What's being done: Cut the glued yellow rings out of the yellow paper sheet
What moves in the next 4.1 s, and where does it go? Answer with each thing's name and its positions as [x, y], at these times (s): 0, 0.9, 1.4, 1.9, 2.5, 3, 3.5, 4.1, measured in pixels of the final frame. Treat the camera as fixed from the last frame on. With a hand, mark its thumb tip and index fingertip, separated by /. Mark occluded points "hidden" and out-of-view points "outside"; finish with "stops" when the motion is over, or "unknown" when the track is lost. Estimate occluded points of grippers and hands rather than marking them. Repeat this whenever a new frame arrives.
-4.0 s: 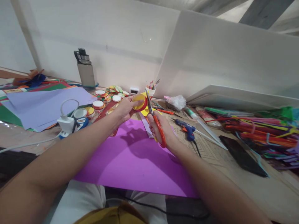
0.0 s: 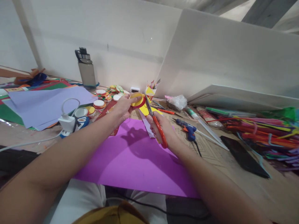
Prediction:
yellow paper ring with red rim: [137, 100] [138, 100] [140, 101] [140, 102] [139, 102] [137, 102] [136, 102] [124, 104]
small yellow paper piece: [150, 92] [151, 93] [151, 94] [151, 94] [151, 93] [150, 97] [146, 110] [140, 168]
left hand: [142, 98]/[139, 96] [144, 98]/[139, 95] [145, 99]/[140, 96] [145, 100]/[140, 96] [144, 101]/[139, 96] [143, 102]/[138, 96] [143, 100]/[139, 97] [125, 100]/[125, 98]

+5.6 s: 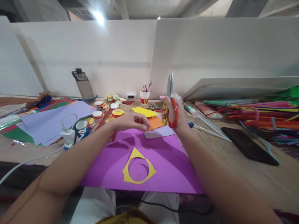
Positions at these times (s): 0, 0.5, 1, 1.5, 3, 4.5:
red-handled scissors: [171, 103] [165, 107] [161, 108] [163, 111] [152, 118] [151, 119]
yellow sheet with two glued rings: [144, 112] [143, 107] [140, 111] [142, 114] [133, 99] [137, 102]
left hand: [146, 129]/[148, 127] [137, 107]/[138, 107] [131, 100]/[130, 100] [134, 103]/[132, 103] [128, 102]/[128, 100] [133, 106]/[133, 105]
right hand: [163, 95]/[164, 101] [155, 103]/[158, 103] [151, 107]/[155, 102] [152, 109]/[153, 108] [142, 118]/[148, 123] [141, 119]/[149, 123]

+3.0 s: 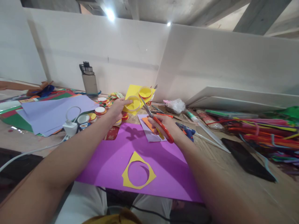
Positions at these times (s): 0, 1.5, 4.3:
yellow sheet with two glued rings: [139, 99] [144, 102] [147, 103]
left hand: [134, 102]/[133, 100] [139, 106]/[138, 105] [138, 103]/[137, 101]

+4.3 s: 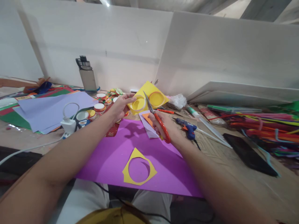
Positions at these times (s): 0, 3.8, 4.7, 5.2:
left hand: [138, 99]/[137, 96] [146, 105]/[144, 101] [146, 106]/[144, 101] [144, 107]/[142, 100]

